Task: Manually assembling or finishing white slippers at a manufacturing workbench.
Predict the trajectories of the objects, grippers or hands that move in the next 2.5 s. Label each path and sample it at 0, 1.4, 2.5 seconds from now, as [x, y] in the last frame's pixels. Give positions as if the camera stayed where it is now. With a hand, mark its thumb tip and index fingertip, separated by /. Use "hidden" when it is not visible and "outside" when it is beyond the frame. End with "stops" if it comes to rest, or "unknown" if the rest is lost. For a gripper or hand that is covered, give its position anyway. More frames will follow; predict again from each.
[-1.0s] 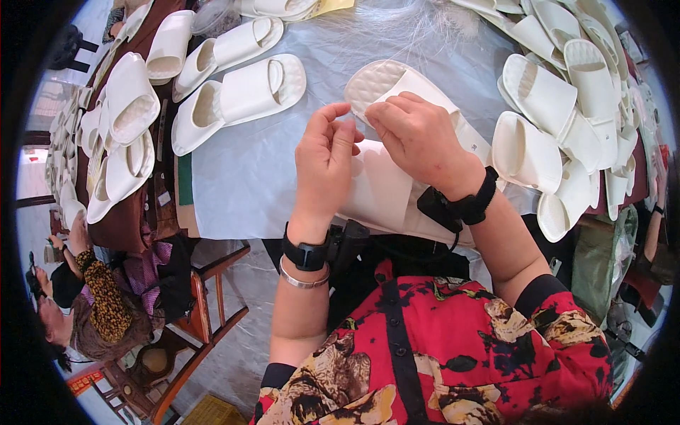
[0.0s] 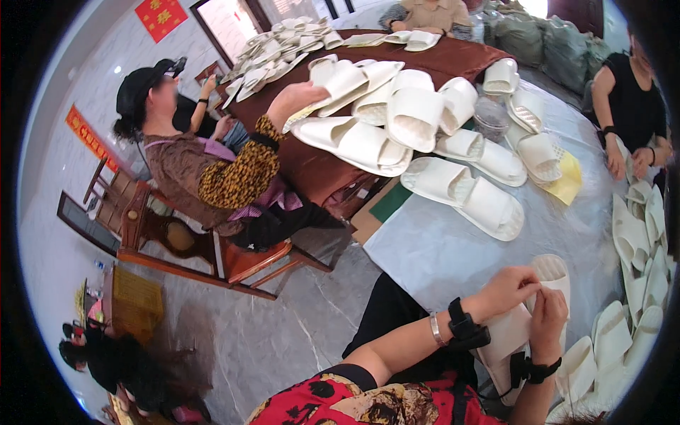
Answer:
white slide slipper: [552, 292] [543, 297] [650, 257]
white slide slipper: [506, 338] [506, 338] [635, 318]
left hand: [534, 288]/[533, 285] [470, 246]/[467, 248] [464, 243]/[461, 246]
right hand: [539, 294]/[539, 292] [524, 327]/[545, 296] unknown

